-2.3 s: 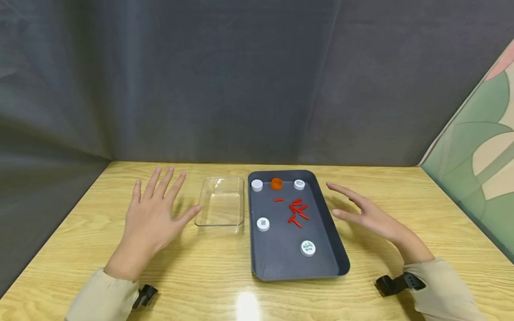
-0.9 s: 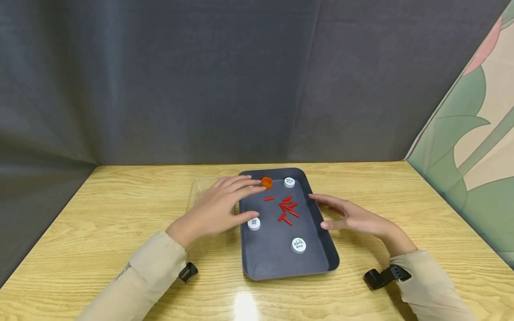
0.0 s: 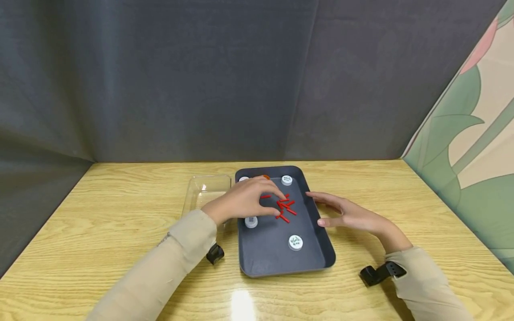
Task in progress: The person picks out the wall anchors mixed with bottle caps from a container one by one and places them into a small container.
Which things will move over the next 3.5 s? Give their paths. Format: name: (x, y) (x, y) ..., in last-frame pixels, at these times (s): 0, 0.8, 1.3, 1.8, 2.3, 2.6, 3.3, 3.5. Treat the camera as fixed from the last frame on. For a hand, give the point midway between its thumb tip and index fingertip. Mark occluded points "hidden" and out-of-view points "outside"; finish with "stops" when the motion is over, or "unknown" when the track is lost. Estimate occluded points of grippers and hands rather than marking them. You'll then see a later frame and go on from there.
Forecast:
red wall anchor: (285, 219) (285, 219) (287, 220) (287, 219) (287, 212) (287, 208) (275, 198) (269, 195)
left hand: (287, 208) (293, 220) (293, 223) (292, 221) (292, 217) (292, 212) (280, 203) (273, 199)

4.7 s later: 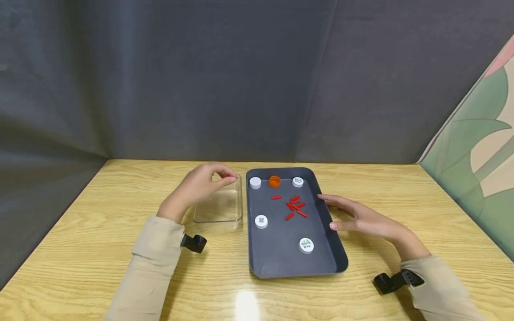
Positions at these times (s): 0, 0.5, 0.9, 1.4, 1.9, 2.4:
red wall anchor: (235, 178) (237, 186) (235, 187) (207, 211) stops
left hand: (242, 180) (245, 187) (243, 188) (244, 186) (253, 183) (263, 187)

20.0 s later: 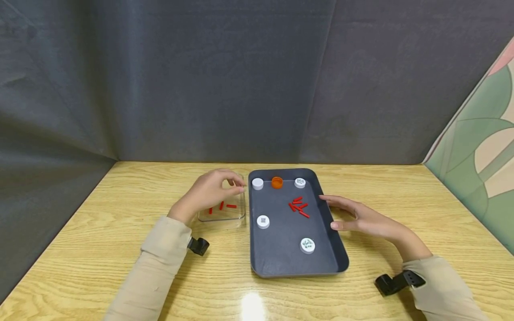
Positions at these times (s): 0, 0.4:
left hand: (251, 188) (262, 193)

